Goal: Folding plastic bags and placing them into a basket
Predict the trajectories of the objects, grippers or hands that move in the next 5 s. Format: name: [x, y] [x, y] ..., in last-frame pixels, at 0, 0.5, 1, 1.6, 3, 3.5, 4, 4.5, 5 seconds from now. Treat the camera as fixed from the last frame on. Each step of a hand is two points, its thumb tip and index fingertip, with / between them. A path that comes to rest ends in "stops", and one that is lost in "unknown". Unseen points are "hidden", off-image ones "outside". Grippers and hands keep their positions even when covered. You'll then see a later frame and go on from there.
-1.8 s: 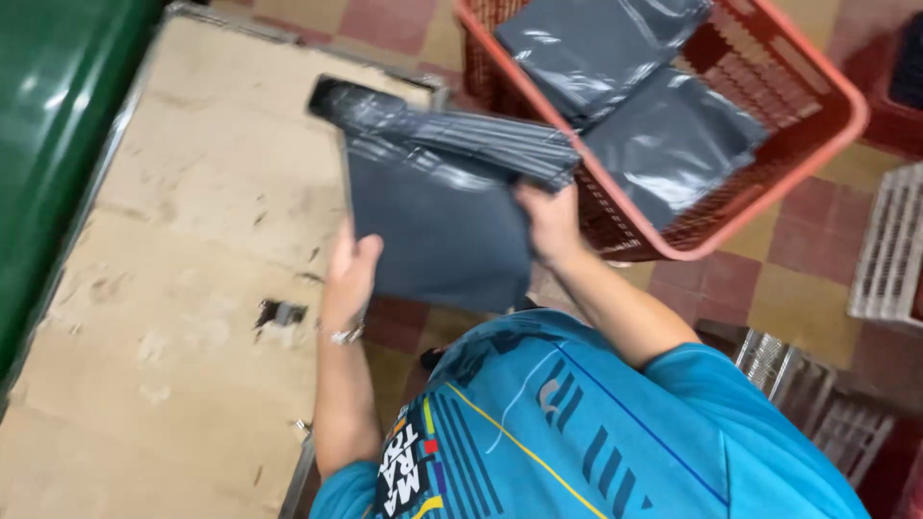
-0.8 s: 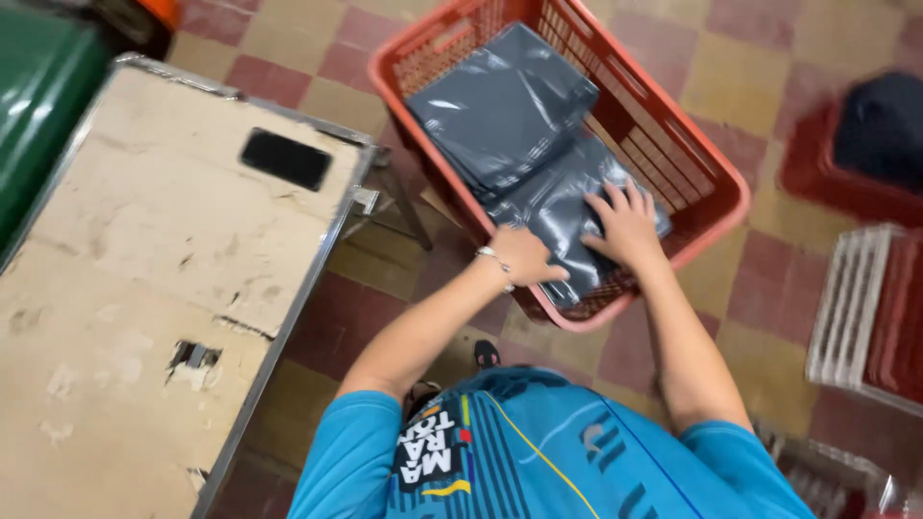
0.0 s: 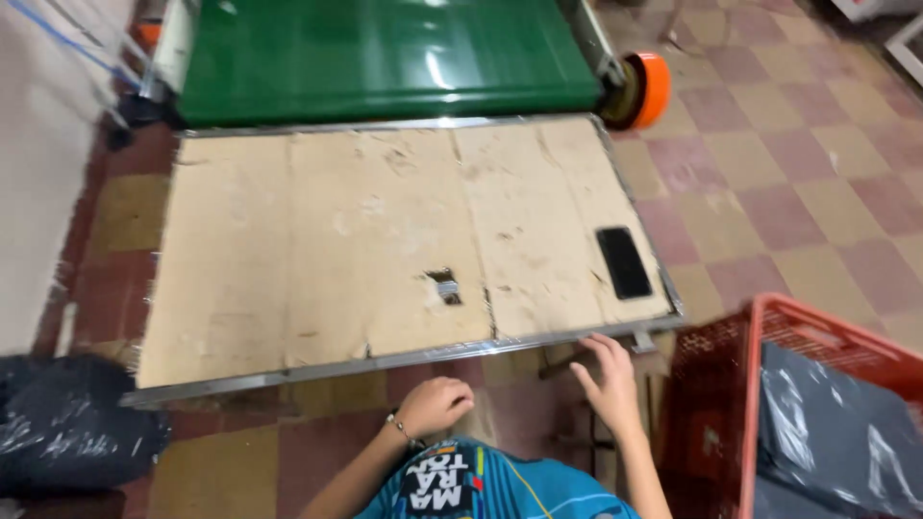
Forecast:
black plastic bag: hidden outside outside hidden [299, 14] [228, 113] [238, 185] [295, 190] [300, 184]
black plastic bag: hidden outside outside hidden [470, 32] [468, 129] stops
left hand: [472, 403]/[470, 405] [343, 316]/[342, 322] [326, 276]/[323, 285] [334, 276]/[321, 288] [276, 148]/[286, 165] [213, 316]/[195, 309] [192, 175]/[198, 171] [253, 339]/[240, 348] [348, 235]/[329, 207]
right hand: [576, 366]/[582, 343] [477, 269]/[492, 253] [481, 270]/[496, 253] [483, 269]/[497, 253] [484, 154]/[484, 162] [380, 242]/[384, 207] [412, 249]/[407, 237] [410, 248]/[420, 233] [386, 185]/[407, 177]

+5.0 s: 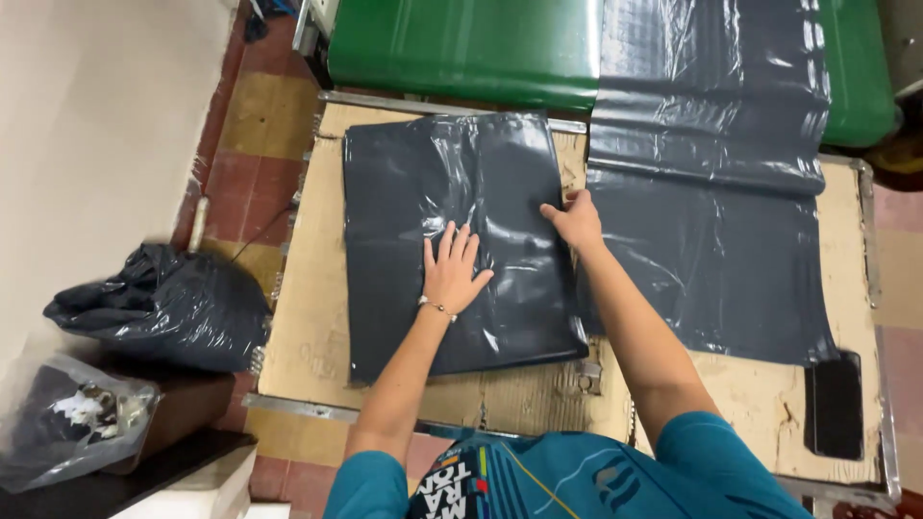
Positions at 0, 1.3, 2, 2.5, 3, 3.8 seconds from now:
black plastic bag: [461, 245] [470, 307] [466, 318] [488, 335] [443, 321] [438, 308]
black plastic bag: [707, 176] [707, 176] [707, 176] [707, 176] [707, 176] [748, 207]
left hand: [489, 274]/[475, 237] [374, 258]/[345, 243] [411, 390]/[397, 356] [425, 319]/[433, 315] [400, 286]/[383, 273] [652, 331]/[649, 279]
right hand: [543, 209]/[569, 198] [575, 302]/[559, 304] [486, 332]/[489, 293] [507, 392]/[503, 395] [658, 338]/[661, 326] [786, 286]/[833, 294]

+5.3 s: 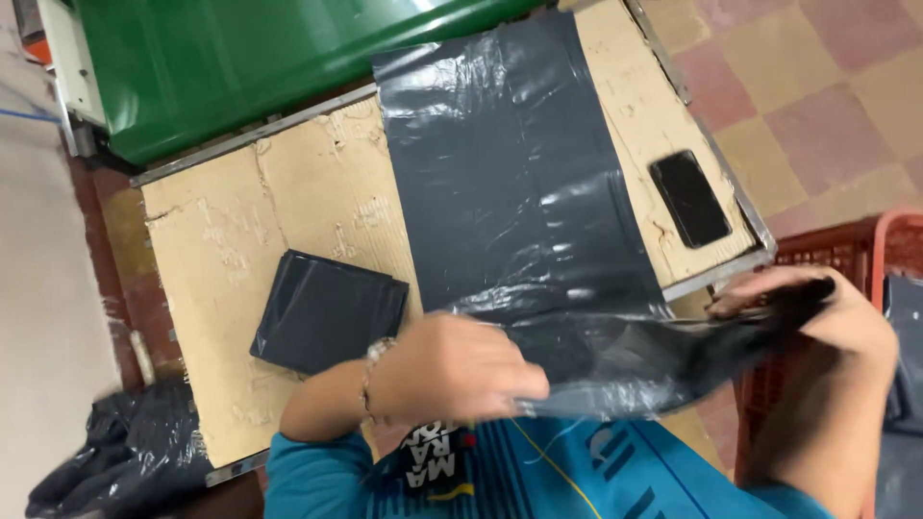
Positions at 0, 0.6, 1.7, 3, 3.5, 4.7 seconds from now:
black plastic bag: [534, 245] [497, 136] [513, 188] [577, 207] [587, 214] [329, 313]
left hand: [522, 397]/[532, 386] [398, 163]/[389, 174] [362, 174]/[403, 172] [519, 175]/[508, 196] [549, 191]/[538, 185] [300, 280]/[278, 272]
right hand: [797, 318]/[743, 288] [529, 34]/[537, 21] [616, 173]/[611, 165] [614, 250]/[602, 250] [602, 251]/[607, 247] [382, 314]/[399, 287]

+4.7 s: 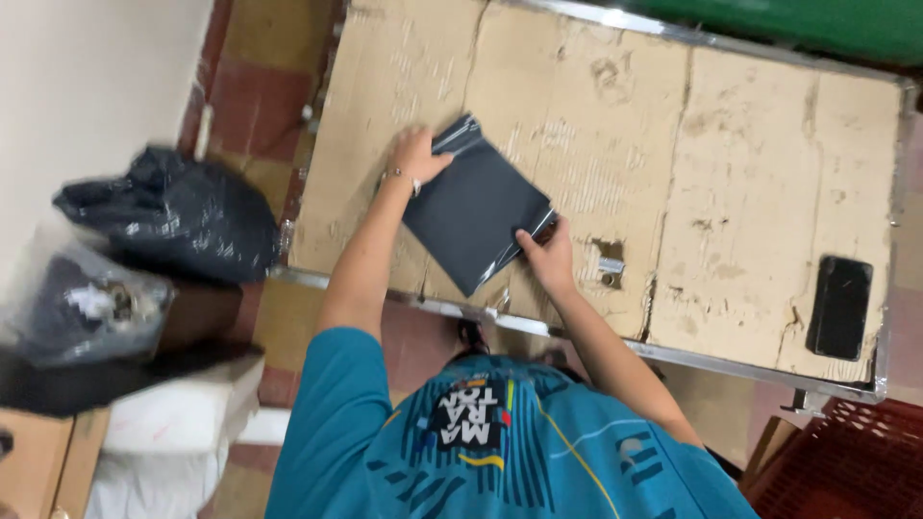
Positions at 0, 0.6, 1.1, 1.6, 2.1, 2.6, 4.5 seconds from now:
black plastic bag: [473, 209] [799, 371] outside outside hidden hidden hidden
black plastic bag: [473, 202] [856, 392] outside outside outside outside hidden
left hand: [452, 156]/[435, 136] [754, 298]/[827, 276] outside outside outside outside [509, 228]/[536, 188]
right hand: [521, 232]/[547, 219] [809, 375]/[829, 339] outside outside outside outside [533, 216]/[509, 209]

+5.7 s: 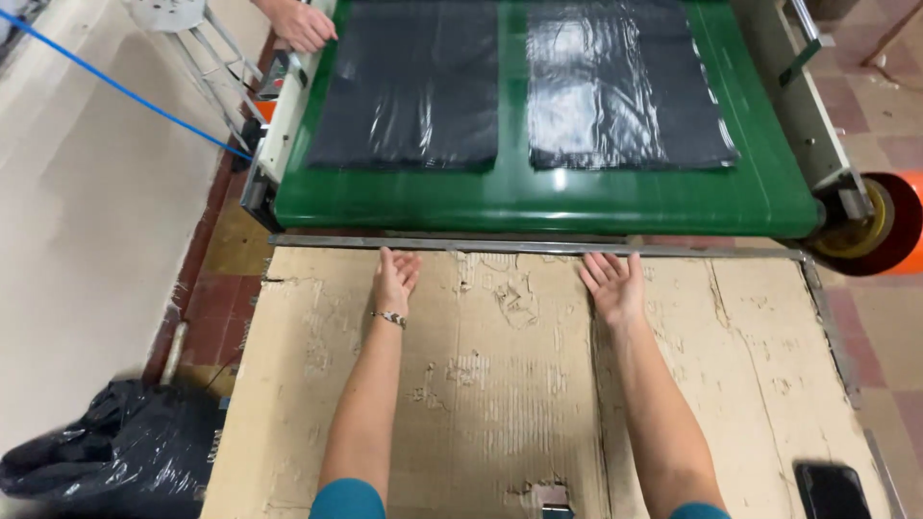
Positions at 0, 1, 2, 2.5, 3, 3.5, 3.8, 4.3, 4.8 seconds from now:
black plastic bag: [411, 84] [324, 459] [388, 381] [389, 370] [396, 366] [392, 428] [407, 425] [402, 442] [414, 456]
left hand: [381, 247]/[399, 251] outside [309, 499]/[277, 491] [423, 433]/[405, 396] [405, 398]/[402, 384] [259, 358]/[316, 360] [316, 376]/[305, 362] [384, 445]/[368, 402] outside
right hand: [636, 253]/[609, 254] outside/[450, 513] [498, 362]/[502, 354] [488, 327]/[508, 325] [458, 251]/[469, 243] [497, 419]/[509, 419] [525, 450]/[512, 457] [413, 428]/[414, 387] outside

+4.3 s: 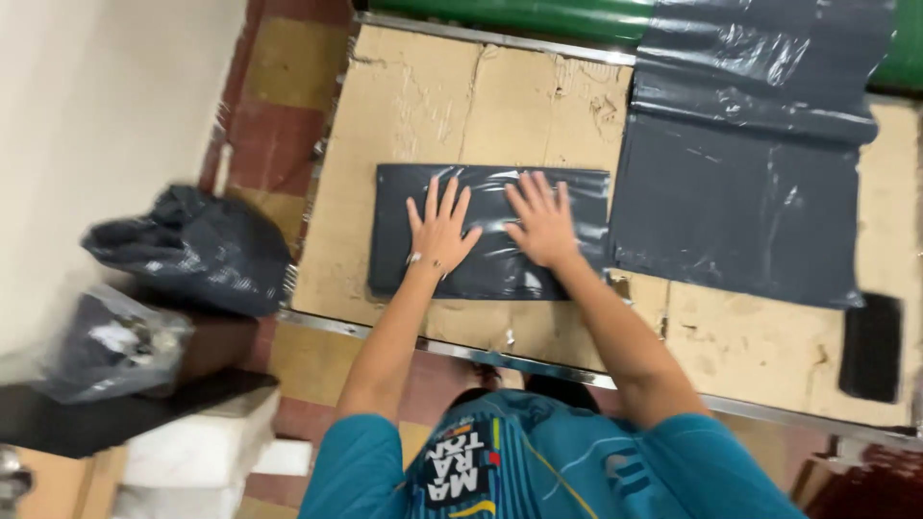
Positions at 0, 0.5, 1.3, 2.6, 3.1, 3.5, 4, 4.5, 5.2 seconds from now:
black plastic bag: [490, 234] [492, 247] [473, 251] [468, 233] stops
black plastic bag: [750, 144] [750, 144] [732, 134] [781, 119] [859, 350] [738, 210] [670, 197] [672, 182] [683, 256]
left hand: [473, 234]/[463, 193] [453, 339]/[439, 332] [511, 233]/[507, 194] [637, 261]/[641, 253] outside/[760, 504] [616, 79]/[664, 114] [614, 139]/[598, 139] [715, 206]/[710, 195] [599, 214]/[581, 189]
right hand: [503, 223]/[510, 185] [462, 344]/[460, 306] [768, 252]/[798, 245] outside outside outside [796, 120]/[819, 113] [791, 113]/[801, 111] [808, 302]/[804, 299]

